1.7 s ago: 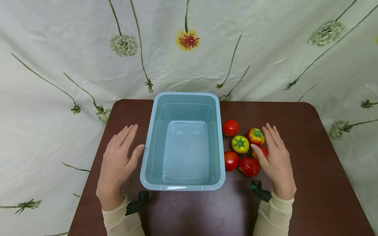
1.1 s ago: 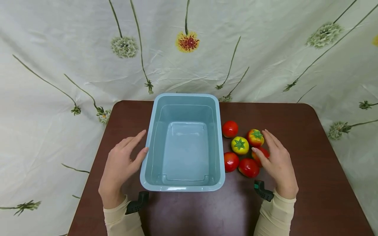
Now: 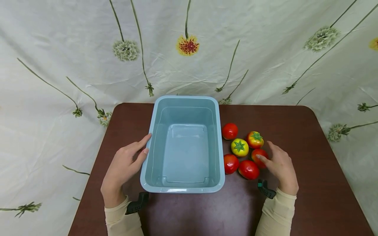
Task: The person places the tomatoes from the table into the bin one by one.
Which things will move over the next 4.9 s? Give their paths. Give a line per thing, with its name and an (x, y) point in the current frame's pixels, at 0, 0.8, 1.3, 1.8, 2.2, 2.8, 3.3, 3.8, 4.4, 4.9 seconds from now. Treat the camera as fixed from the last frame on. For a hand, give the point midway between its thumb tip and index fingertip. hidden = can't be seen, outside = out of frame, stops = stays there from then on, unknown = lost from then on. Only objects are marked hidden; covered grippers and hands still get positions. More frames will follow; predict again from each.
red and yellow tomato: (260, 157) (262, 156) (265, 150) (264, 148) (261, 147) (254, 145) (246, 144) (238, 148) (228, 152) (221, 156)
right hand: (255, 149) (252, 154) (256, 149) (255, 146) (251, 145) (244, 141) (238, 141) (229, 145) (219, 151) (211, 155)

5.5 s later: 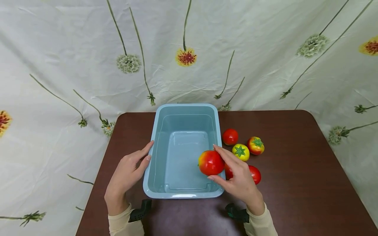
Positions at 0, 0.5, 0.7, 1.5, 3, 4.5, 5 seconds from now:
red and yellow tomato: (211, 163) (200, 187) stops
red and yellow tomato: (240, 152) (240, 152) (240, 152) (241, 153) (239, 152) (240, 145) (235, 147)
right hand: (203, 162) (217, 154) (222, 151) (231, 147) (234, 151) (236, 146) (230, 148)

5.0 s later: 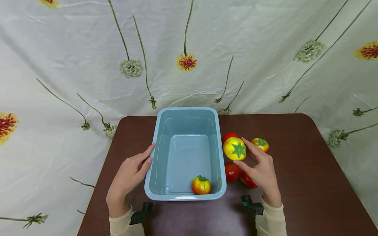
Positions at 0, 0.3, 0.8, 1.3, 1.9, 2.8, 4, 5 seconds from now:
red and yellow tomato: (234, 149) (232, 150) (226, 154) (223, 156) (216, 160) (182, 162) stops
red and yellow tomato: (232, 172) (232, 172) (232, 172) (232, 172) (232, 172) (232, 172) (232, 172) (233, 159)
right hand: (230, 150) (227, 151) (222, 155) (219, 157) (212, 162) (227, 153) (223, 170) (224, 157)

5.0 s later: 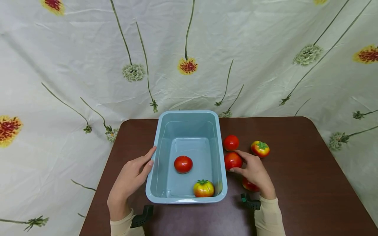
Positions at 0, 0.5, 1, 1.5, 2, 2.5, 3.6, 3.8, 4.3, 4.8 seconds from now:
red and yellow tomato: (233, 161) (235, 155) (236, 153) (238, 153) (232, 155) (223, 158) (184, 145) stops
right hand: (225, 160) (228, 154) (230, 152) (233, 151) (226, 154) (218, 158) (233, 159) (234, 163) (241, 172) (245, 176)

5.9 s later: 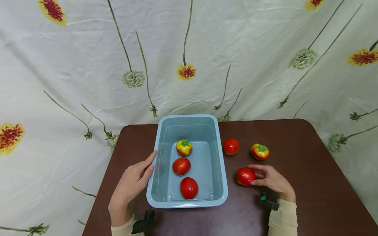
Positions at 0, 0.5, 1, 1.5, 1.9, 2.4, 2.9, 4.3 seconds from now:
red and yellow tomato: (246, 176) (241, 171) (240, 165) (240, 162) (236, 163) (221, 165) (201, 144) (201, 144)
right hand: (241, 174) (236, 169) (237, 164) (238, 162) (233, 162) (219, 164) (228, 158) (256, 151)

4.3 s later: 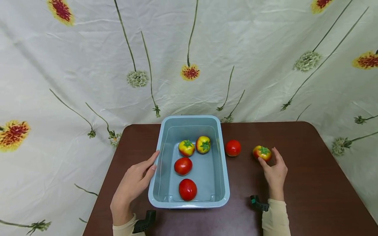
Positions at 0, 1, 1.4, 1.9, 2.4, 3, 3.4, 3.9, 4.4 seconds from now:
red and yellow tomato: (262, 154) (261, 154) (262, 154) (265, 150) (265, 147) (262, 147) (258, 148) (251, 151) (244, 155)
right hand: (258, 153) (257, 154) (258, 153) (262, 150) (262, 148) (259, 148) (256, 149) (249, 151) (241, 154)

